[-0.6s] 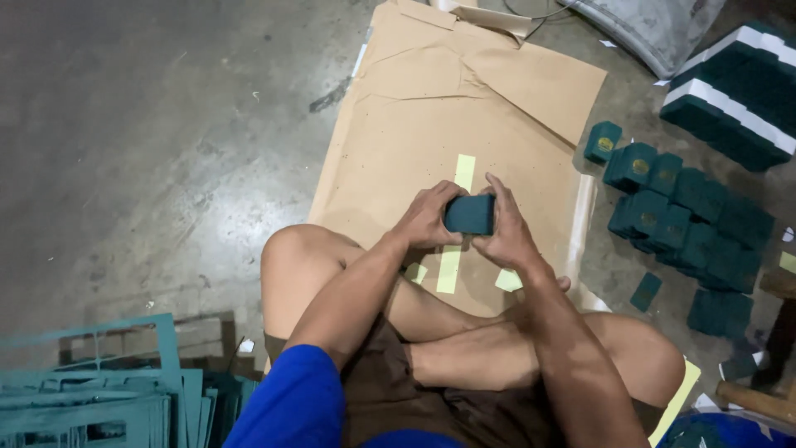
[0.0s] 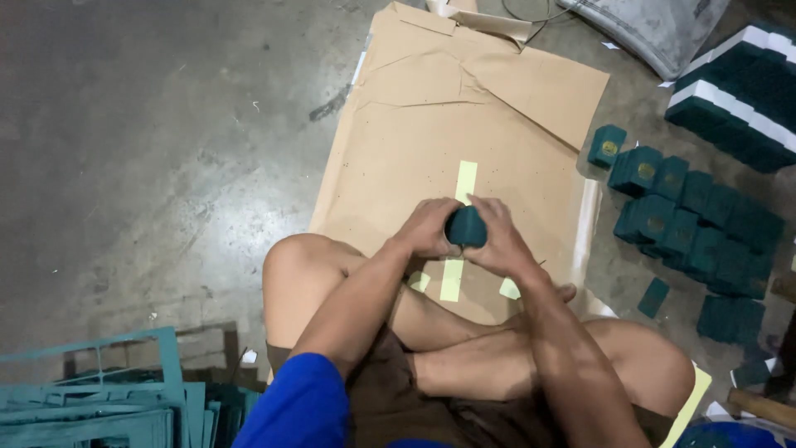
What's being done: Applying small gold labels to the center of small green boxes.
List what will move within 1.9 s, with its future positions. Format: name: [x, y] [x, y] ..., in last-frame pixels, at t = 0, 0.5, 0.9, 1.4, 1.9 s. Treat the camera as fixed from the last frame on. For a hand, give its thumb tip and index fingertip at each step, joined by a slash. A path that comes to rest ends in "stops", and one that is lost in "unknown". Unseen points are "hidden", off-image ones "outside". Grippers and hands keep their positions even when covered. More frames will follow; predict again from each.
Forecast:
left hand: [457, 250]/[462, 205] [459, 207]/[435, 195] [460, 205]/[439, 199] [442, 195]/[431, 206] [461, 289]/[451, 293]
right hand: [469, 246]/[474, 191] [478, 211]/[477, 211] [477, 210]/[477, 215] [506, 214]/[499, 220] [480, 285]/[475, 294]

